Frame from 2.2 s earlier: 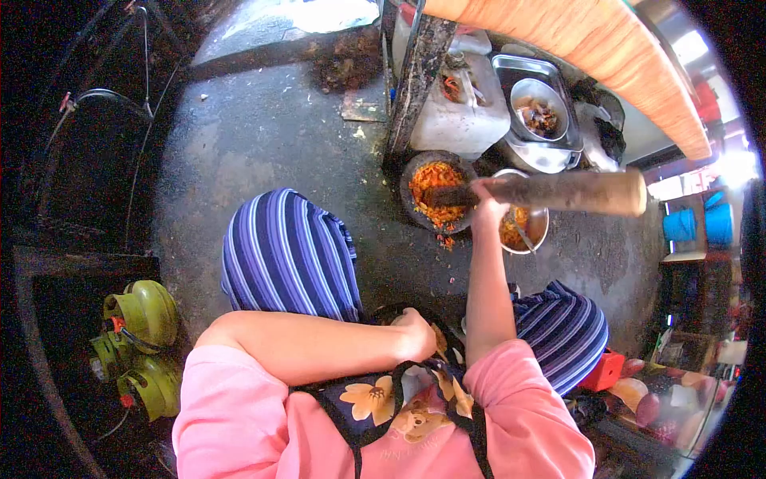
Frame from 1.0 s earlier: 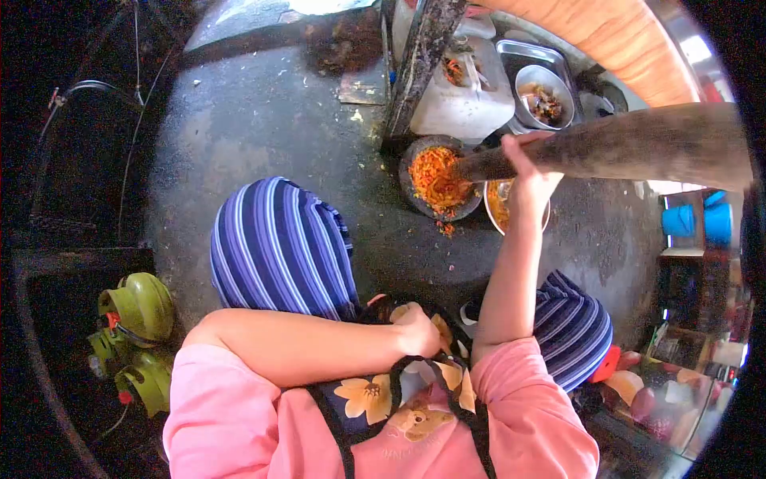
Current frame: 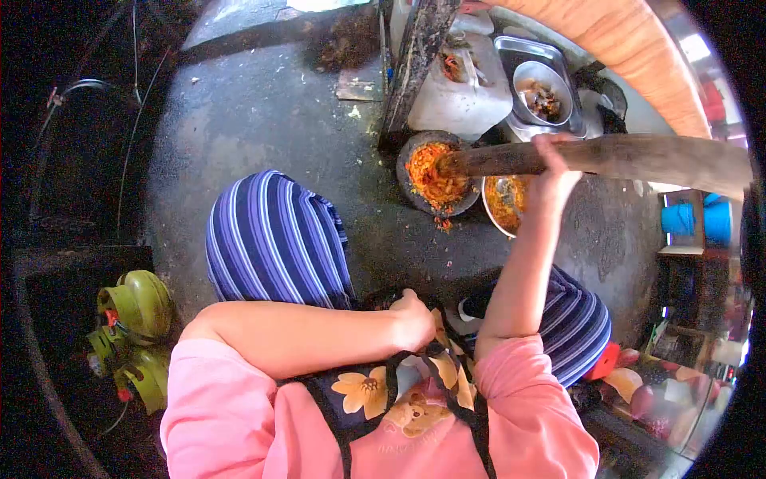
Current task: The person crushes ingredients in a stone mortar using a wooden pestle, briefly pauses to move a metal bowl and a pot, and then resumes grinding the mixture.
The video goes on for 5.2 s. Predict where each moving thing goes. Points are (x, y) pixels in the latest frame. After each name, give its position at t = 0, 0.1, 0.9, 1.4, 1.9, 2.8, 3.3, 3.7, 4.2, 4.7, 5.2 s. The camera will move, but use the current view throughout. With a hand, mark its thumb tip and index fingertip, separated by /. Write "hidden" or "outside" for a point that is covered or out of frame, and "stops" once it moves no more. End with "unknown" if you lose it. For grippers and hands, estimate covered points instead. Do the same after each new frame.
long wooden pestle: (598, 157) (549, 165) (599, 142) (560, 153) (563, 151) (616, 159) (613, 143) (587, 170) (594, 169) (543, 166) (525, 126)
left hand: (407, 342)/(408, 337) (406, 339)/(409, 333) (465, 456)/(556, 455) (396, 387)/(442, 374) (419, 393)/(455, 383) (334, 167)/(338, 147) (357, 157)/(363, 133) (355, 159)/(360, 135) (360, 162)/(365, 142) (385, 157)/(392, 131) (367, 184)/(375, 148)
right hand: (540, 139)/(544, 140) (483, 164)/(490, 157) (511, 146)/(526, 140) (496, 141)/(509, 138) (490, 150)/(507, 148) (531, 139)/(544, 141) (519, 123)/(532, 127) (511, 144)/(524, 145) (521, 151)/(533, 153) (477, 168)/(486, 169) (486, 168)/(508, 152)

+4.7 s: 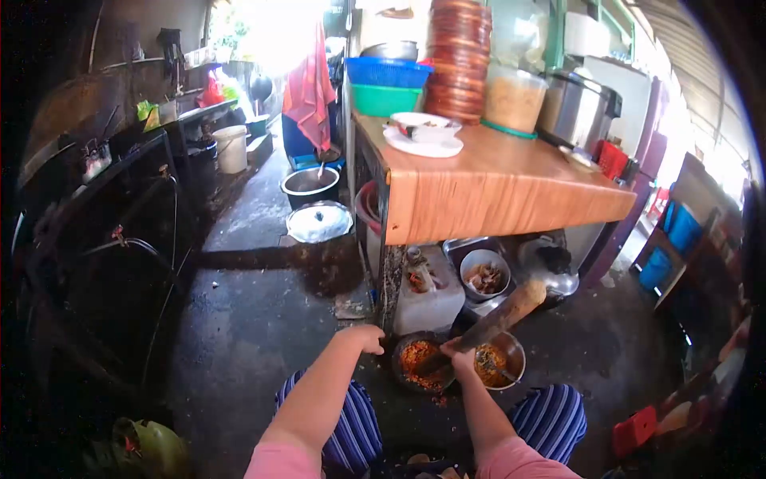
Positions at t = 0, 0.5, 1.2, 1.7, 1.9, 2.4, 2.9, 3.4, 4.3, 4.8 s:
long wooden pestle: (488, 326) (457, 309) (477, 316) (478, 348) (507, 312) (492, 318) (473, 324) (486, 311) (501, 306) (506, 301)
left hand: (381, 353)/(383, 336) (373, 368)/(374, 348) (441, 360)/(449, 345) (467, 406)/(490, 382) (514, 440)/(536, 408) (426, 468)/(449, 453) (407, 463)/(423, 452) (444, 460)/(466, 443) (360, 358)/(369, 340) (363, 368)/(368, 352)
right hand: (444, 346)/(451, 345) (441, 342)/(453, 328) (459, 348)/(471, 336) (437, 356)/(448, 351) (444, 341)/(452, 338) (439, 337)/(448, 332) (437, 333)/(447, 328) (452, 319)/(459, 318) (452, 317)/(462, 315) (468, 306)/(474, 306)

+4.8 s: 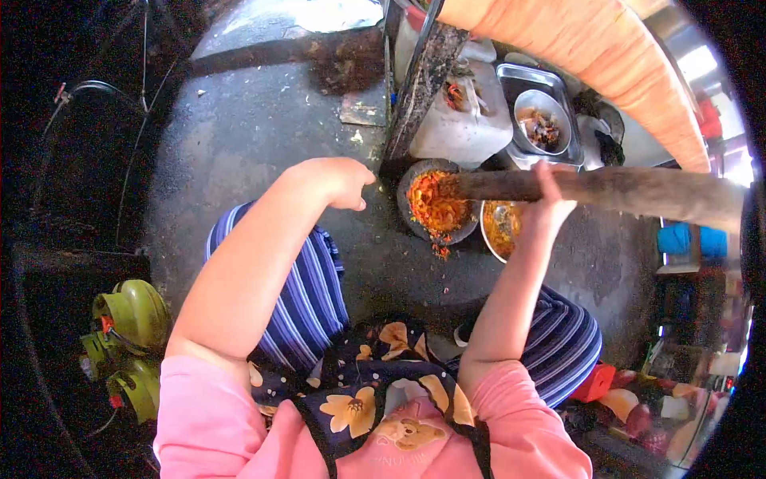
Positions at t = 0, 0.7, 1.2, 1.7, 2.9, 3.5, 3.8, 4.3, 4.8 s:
long wooden pestle: (598, 188) (541, 207) (538, 203) (539, 191) (580, 193) (566, 190) (586, 192) (585, 182) (590, 182)
left hand: (356, 209)/(368, 181) (371, 207)/(380, 182) (372, 208)/(378, 185) (371, 202)/(379, 179) (374, 212)/(379, 189) (378, 203)/(378, 186) (380, 216)/(385, 192) (374, 213)/(381, 190) (383, 215)/(390, 193)
right hand: (543, 163)/(550, 167) (477, 195)/(494, 189) (468, 197)/(483, 192) (458, 193)/(471, 190) (533, 174)/(544, 176) (496, 185)/(508, 183) (514, 177)/(526, 177) (500, 172)/(513, 172) (519, 166)/(528, 165)

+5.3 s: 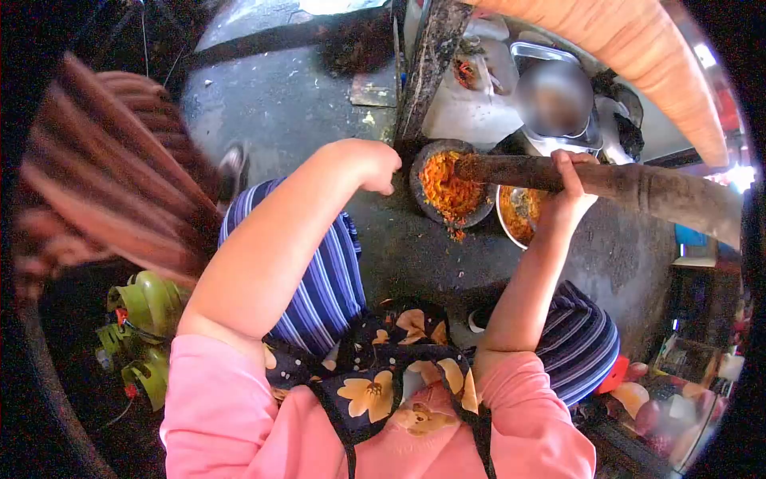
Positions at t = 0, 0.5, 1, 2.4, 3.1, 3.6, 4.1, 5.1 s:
long wooden pestle: (604, 181) (608, 179) (612, 175) (603, 162) (556, 198) (559, 194) (567, 204) (570, 202)
left hand: (385, 193)/(392, 170) (385, 193)/(395, 165) (378, 190)/(387, 165) (384, 205)/(392, 177) (389, 366)/(402, 349) (401, 429)/(421, 408) (366, 431)/(384, 411) (417, 362)/(414, 359)
right hand: (559, 152)/(566, 156) (564, 152)/(573, 157) (557, 151)/(566, 154) (513, 154)/(527, 156) (477, 178)/(491, 174) (478, 178)/(486, 175) (484, 187)/(495, 185) (495, 172)/(508, 173)

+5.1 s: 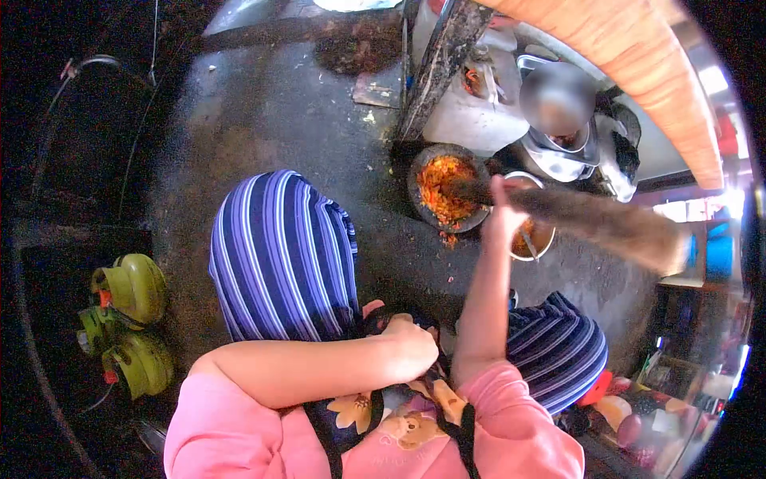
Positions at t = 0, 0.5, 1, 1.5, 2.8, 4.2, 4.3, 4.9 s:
long wooden pestle: (567, 213) (579, 202) (582, 213) (579, 213) (551, 208) (553, 205) (562, 215) (595, 203)
left hand: (408, 363)/(405, 360) (398, 358)/(398, 355) (397, 367)/(398, 361) (389, 372)/(395, 364) (397, 365)/(399, 360) stops
right hand: (496, 179)/(509, 181) (516, 171)/(529, 174) (533, 180)/(541, 186) (530, 181)/(543, 183) (477, 190)/(488, 189) (480, 178)/(491, 179) (485, 182)/(498, 183) (549, 171)/(558, 174)

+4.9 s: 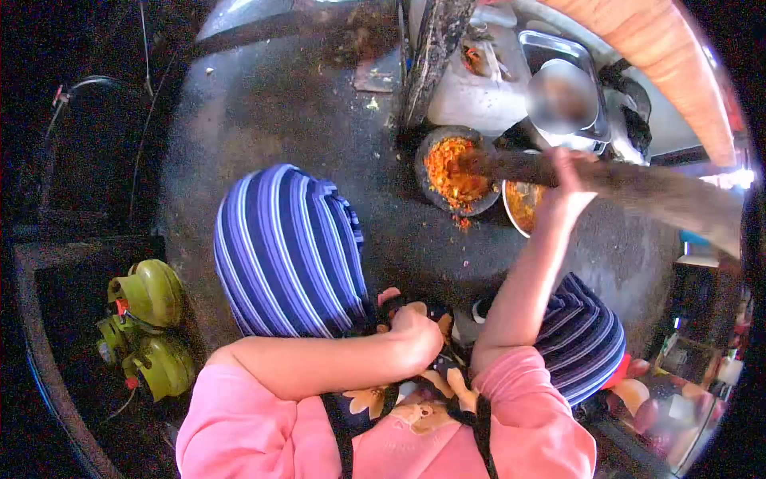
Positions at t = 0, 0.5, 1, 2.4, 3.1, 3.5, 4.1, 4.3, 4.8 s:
long wooden pestle: (608, 182) (606, 177) (609, 174) (587, 154) hidden hidden (573, 169) (612, 178) (625, 178)
left hand: (414, 353)/(415, 351) (413, 357)/(414, 351) (410, 355)/(409, 350) outside unknown
right hand: (558, 149)/(568, 153) (549, 150)/(560, 150) (553, 149)/(566, 149) (507, 147)/(518, 146) unknown

